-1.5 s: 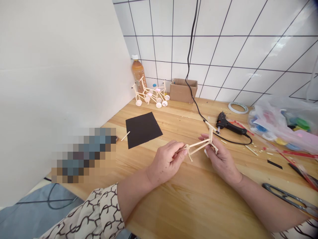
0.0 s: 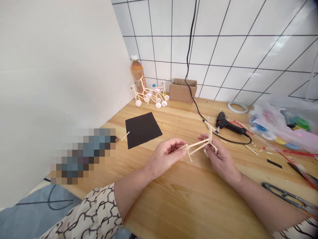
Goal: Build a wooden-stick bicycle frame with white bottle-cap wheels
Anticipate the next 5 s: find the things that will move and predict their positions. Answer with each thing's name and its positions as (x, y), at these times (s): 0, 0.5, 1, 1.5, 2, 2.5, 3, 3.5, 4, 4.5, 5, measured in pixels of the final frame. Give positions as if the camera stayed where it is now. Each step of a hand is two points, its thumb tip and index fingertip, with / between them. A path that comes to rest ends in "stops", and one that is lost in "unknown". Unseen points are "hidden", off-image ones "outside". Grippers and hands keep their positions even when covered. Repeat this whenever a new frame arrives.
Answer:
wooden-stick bicycle frame with one white bottle-cap wheel: (200, 143) (200, 143) (200, 143) (199, 142) (194, 143) stops
right hand: (205, 146)/(200, 136) (205, 145)/(200, 135) (204, 146)/(201, 135) (212, 147)/(222, 136) (193, 150)/(187, 136) (192, 148)/(184, 141) (191, 147)/(186, 149) (192, 146)/(185, 144) (192, 146)/(185, 133) (193, 149)/(185, 133) (193, 150)/(184, 132)

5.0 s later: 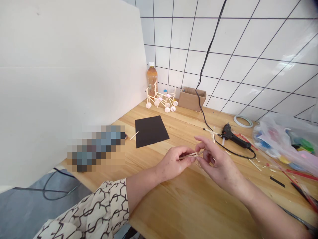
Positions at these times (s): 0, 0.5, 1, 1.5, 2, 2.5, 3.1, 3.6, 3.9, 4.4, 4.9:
left hand: (198, 158)/(199, 158) (192, 158)/(196, 159) (191, 162)/(194, 161) (195, 161)/(196, 162) (197, 163)/(196, 157) (199, 159)/(194, 156) (200, 161)/(193, 155) (199, 162)/(193, 156) (198, 160)/(193, 156) (197, 159)/(193, 158) (198, 163)/(194, 156)
right hand: (200, 157)/(195, 139) (200, 157)/(195, 139) (200, 158)/(193, 140) (200, 159)/(193, 141) (201, 160)/(192, 141) (200, 161)/(193, 142) (230, 144)/(234, 125) (207, 148)/(203, 145) (208, 148)/(204, 145) (210, 151)/(210, 150) (210, 151)/(209, 149)

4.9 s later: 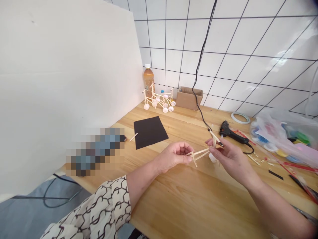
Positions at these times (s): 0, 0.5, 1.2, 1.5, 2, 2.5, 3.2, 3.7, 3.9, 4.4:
left hand: (197, 160)/(193, 154) (198, 158)/(191, 153) (196, 156)/(191, 152) (196, 155)/(190, 151) (196, 155)/(191, 151) (194, 155)/(190, 151) stops
right hand: (208, 148)/(207, 146) (208, 147)/(207, 147) (209, 146)/(208, 146) (210, 146)/(208, 146) (210, 146)/(209, 149) (210, 147)/(208, 147) (209, 147)/(208, 144) (211, 148)/(208, 140) (218, 154)/(209, 139) (221, 142)/(219, 141)

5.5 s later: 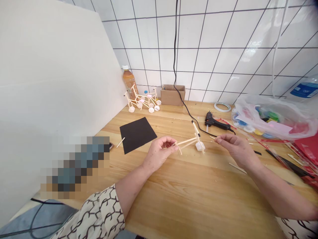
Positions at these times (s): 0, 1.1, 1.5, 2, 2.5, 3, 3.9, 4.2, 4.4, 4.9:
right hand: (216, 139)/(216, 142) (216, 138)/(220, 146) (212, 141)/(213, 140) (196, 142)/(194, 136) (195, 138)/(195, 143) (195, 139)/(194, 141) stops

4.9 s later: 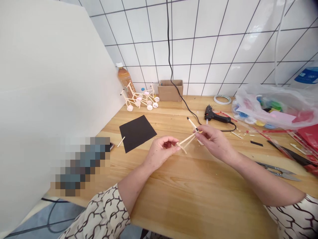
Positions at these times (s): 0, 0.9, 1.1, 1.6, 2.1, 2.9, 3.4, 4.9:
left hand: (181, 148)/(179, 143) (169, 159)/(173, 155) (169, 159)/(174, 156) (173, 161)/(175, 159) (168, 153)/(168, 154) (168, 153)/(170, 155) (168, 153)/(172, 155) (178, 148)/(179, 146)

